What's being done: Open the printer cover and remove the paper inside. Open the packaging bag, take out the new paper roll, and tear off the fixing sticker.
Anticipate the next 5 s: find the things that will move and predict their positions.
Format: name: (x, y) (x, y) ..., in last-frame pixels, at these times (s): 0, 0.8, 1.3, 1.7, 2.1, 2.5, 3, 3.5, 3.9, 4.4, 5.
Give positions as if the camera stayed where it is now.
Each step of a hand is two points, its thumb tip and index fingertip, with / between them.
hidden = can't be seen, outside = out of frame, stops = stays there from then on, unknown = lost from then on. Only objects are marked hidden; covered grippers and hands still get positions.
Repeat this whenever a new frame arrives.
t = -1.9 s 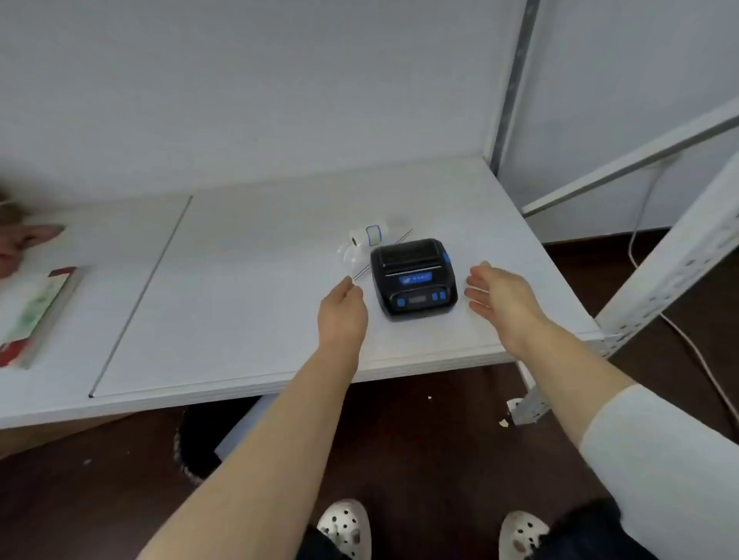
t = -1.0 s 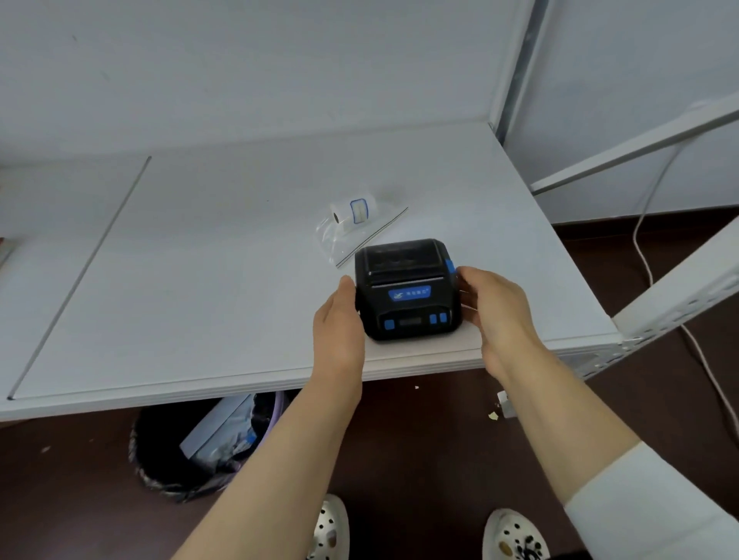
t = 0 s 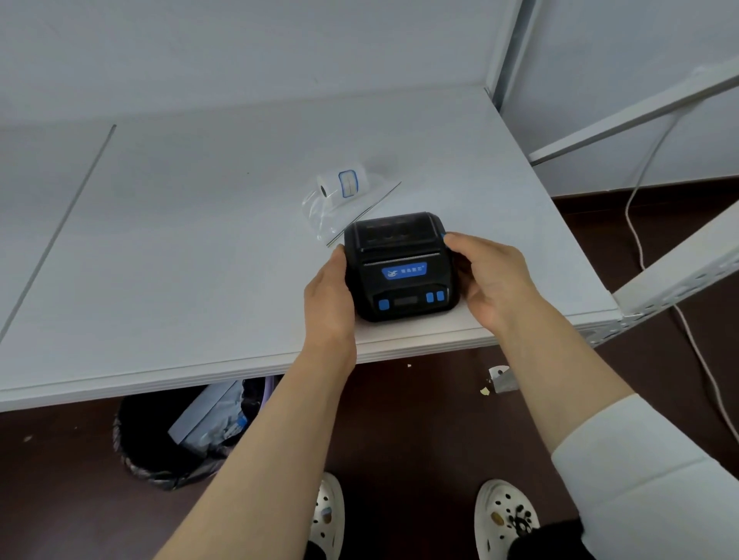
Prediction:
folded white paper strip: hidden hidden hidden (384, 236) (384, 236) (384, 236) (382, 219) (289, 204) (241, 203) (248, 211) (248, 211)
left hand: (346, 249)/(375, 249) (342, 251)/(368, 242) (341, 248)/(369, 247) (344, 246)/(373, 253) (346, 249)/(357, 246) (343, 250)/(363, 255) (359, 244)/(336, 218) (281, 226)/(286, 227) (251, 210)/(261, 223) (346, 241)/(373, 254) (330, 249)/(334, 216)
right hand: (442, 240)/(440, 234) (444, 243)/(443, 235) (444, 244)/(445, 235) (442, 245)/(445, 237) (443, 240)/(445, 233) (414, 225)/(418, 204) (408, 192)/(402, 191) (361, 158)/(371, 130) (427, 197)/(426, 174) (456, 227)/(455, 225) (450, 201)/(456, 185)

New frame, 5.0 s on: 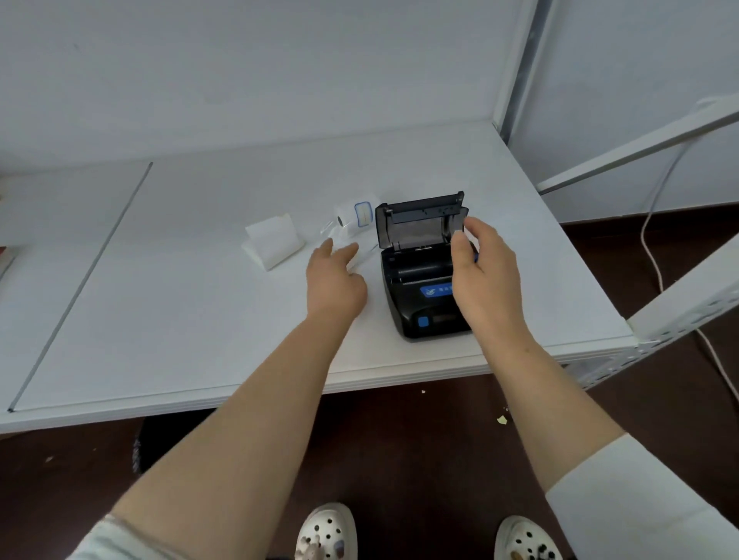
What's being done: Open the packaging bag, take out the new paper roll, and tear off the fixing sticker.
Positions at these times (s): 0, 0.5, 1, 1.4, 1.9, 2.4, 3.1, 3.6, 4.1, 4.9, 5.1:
clear zip bag: (349, 233) (343, 262) (337, 299) (337, 319) (303, 299) (315, 302) (320, 302) (312, 297) (315, 303) (316, 294) (316, 294)
white paper roll: (357, 216) (349, 251) (333, 280) (330, 285) (285, 289) (314, 305) hidden hidden hidden hidden hidden
blue-bordered sticker: (364, 214) (362, 252) (349, 289) (319, 284) (282, 278) (321, 305) hidden hidden hidden hidden hidden
left hand: (346, 275)/(350, 244) (343, 288)/(341, 290) (324, 277)/(315, 275) (340, 276)/(322, 298) (291, 278)/(293, 287) (296, 284)/(265, 259) (328, 285)/(339, 290) (329, 280)/(330, 284) (332, 277)/(338, 288) (323, 286)/(341, 282) (320, 290)/(337, 300)
right hand: (460, 231)/(465, 215) (417, 251)/(402, 225) (376, 294)/(362, 280) (361, 302)/(362, 288) (350, 287)/(349, 280) (350, 287)/(344, 284) (336, 290)/(334, 290) (330, 294)/(324, 295) (331, 289)/(334, 293) (335, 284)/(329, 293) (339, 289)/(332, 299)

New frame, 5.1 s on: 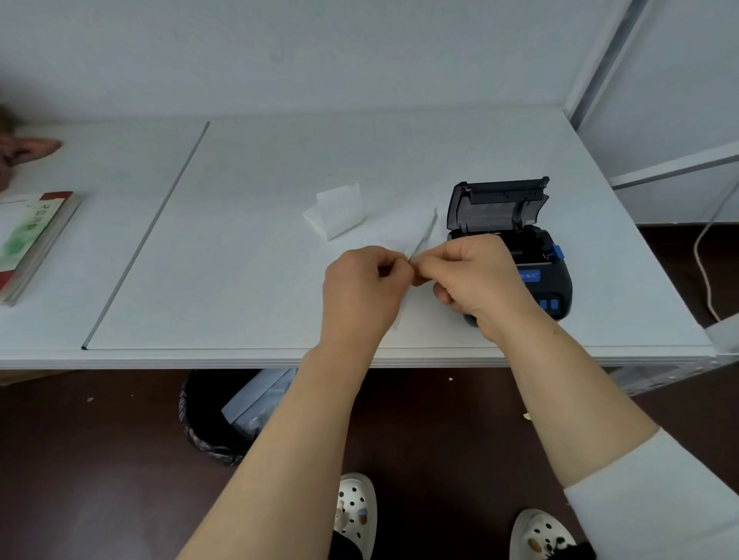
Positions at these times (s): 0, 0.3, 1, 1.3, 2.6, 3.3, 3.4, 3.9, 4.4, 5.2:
clear zip bag: (408, 266) (399, 254) (397, 253) (390, 257) (410, 281) (386, 267) (382, 265) (369, 269) (355, 276) (361, 251)
white paper roll: hidden hidden hidden hidden (378, 263) (377, 276) (380, 275) (392, 271) (392, 274) (436, 233)
left hand: (398, 264)/(416, 275) (378, 254)/(385, 267) (368, 248)/(377, 228) (352, 233)/(364, 229) (395, 261)/(377, 290) (329, 247)/(345, 252) (323, 248)/(337, 252) (364, 278)/(351, 271) (364, 279)/(355, 271) (380, 285)/(387, 243)
right hand: (417, 265)/(410, 274) (427, 264)/(417, 271) (434, 253)/(420, 234) (444, 245)/(441, 232) (448, 238)/(442, 226) (436, 271)/(423, 238) (424, 272)/(419, 243) (396, 301)/(406, 241) (384, 309)/(396, 241) (420, 259)/(456, 196)

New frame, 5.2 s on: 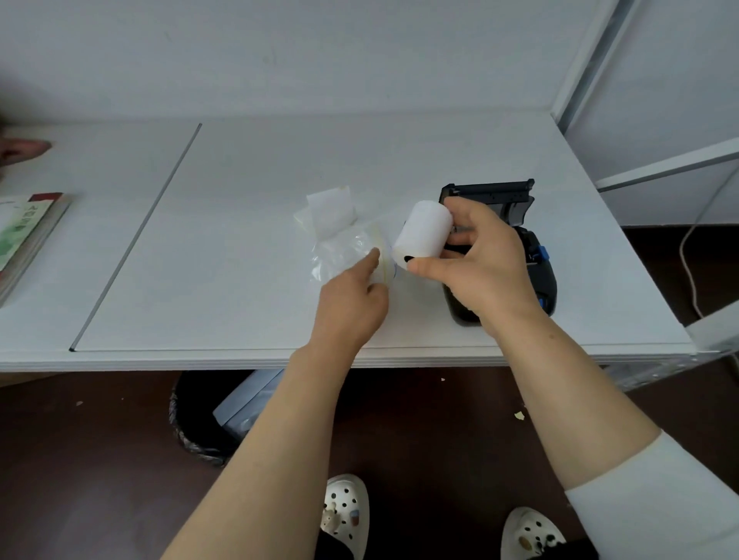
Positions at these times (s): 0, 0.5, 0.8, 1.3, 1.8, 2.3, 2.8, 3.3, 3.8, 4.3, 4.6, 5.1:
clear zip bag: (349, 252) (338, 240) stops
white paper roll: (423, 234) (435, 252) (408, 255) (402, 246) (404, 257) (410, 258) (405, 259) (404, 263) (393, 260) (397, 261) (392, 265) (386, 263)
blue-bordered sticker: hidden (411, 260) (410, 254) (409, 243) (413, 257) (416, 259) (413, 259) (415, 263) (413, 255) (422, 249) (411, 256) (405, 255)
left hand: (369, 285)/(376, 244) (452, 266)/(429, 225) (425, 233)/(430, 247) (400, 240)/(412, 237) (406, 249)/(414, 238) (411, 251)/(421, 246) (405, 250)/(415, 244) (405, 254)/(411, 248) (404, 245)/(418, 251) (393, 246)/(412, 238) (400, 232)/(413, 246) (394, 227)/(408, 249)
right hand: (406, 260)/(442, 198) (465, 201)/(445, 252) (414, 269)/(419, 245) (429, 251)/(424, 227) (425, 261)/(429, 247) (435, 254)/(432, 255) (433, 252)/(430, 251) (437, 254)/(430, 260) (415, 255)/(425, 253) (429, 249)/(436, 220) (415, 256)/(417, 249) (413, 255)/(417, 248)

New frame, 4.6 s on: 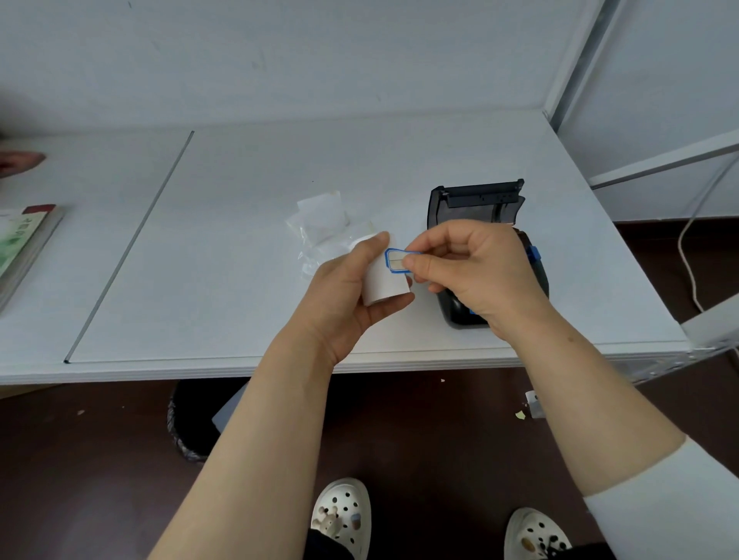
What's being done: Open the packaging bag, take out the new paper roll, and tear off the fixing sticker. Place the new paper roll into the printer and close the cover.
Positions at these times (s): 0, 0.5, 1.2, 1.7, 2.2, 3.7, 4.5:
white paper roll: (382, 270) (376, 268) (293, 260) (296, 269) (350, 268) (503, 235) (487, 243)
blue-bordered sticker: (401, 261) (394, 260) (365, 255) (352, 283) hidden (368, 275) (368, 275)
left hand: (389, 237)/(403, 250) (383, 232)/(398, 254) (287, 221)/(303, 242) (288, 235)/(302, 251) (354, 230)/(371, 246) (485, 221)/(488, 234) (468, 236)/(465, 227)
right hand: (404, 261)/(406, 254) (402, 260)/(405, 253) (375, 252)/(374, 250) (354, 274)/(363, 268) (367, 305)/(348, 234) (534, 240)/(530, 216) (515, 227)/(516, 213)

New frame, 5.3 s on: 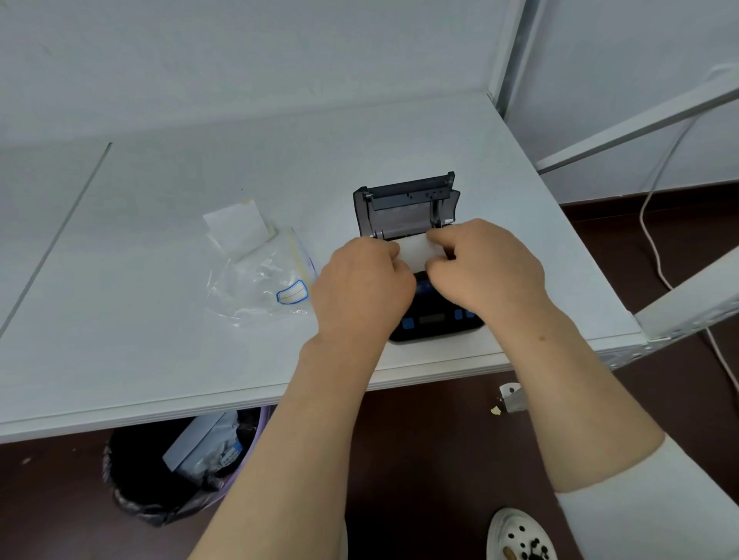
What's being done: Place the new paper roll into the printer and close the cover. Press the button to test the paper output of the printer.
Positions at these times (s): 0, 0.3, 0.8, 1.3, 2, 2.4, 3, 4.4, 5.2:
black portable printer: (421, 279) (421, 279) (421, 279) (421, 279) (424, 280) (429, 278) (429, 280) (425, 281) (438, 266)
white paper roll: (416, 252) (420, 250) (421, 251) (428, 252) (427, 254) (447, 270) hidden (441, 264) (441, 264)
left hand: (383, 265)/(391, 274) (404, 275)/(399, 282) (390, 252)/(399, 233) (405, 267)/(411, 249) (418, 277)/(421, 275) (418, 271)/(418, 266) (416, 266)/(417, 267) (384, 254)/(391, 252) (414, 312)/(415, 284)
right hand: (441, 262)/(428, 260) (438, 273)/(423, 227) (449, 247)/(425, 243) (452, 256)/(430, 254) (476, 211)/(436, 172) (484, 250)/(449, 221) (487, 259)/(450, 243) (465, 238)/(462, 230) (507, 239)/(474, 256)

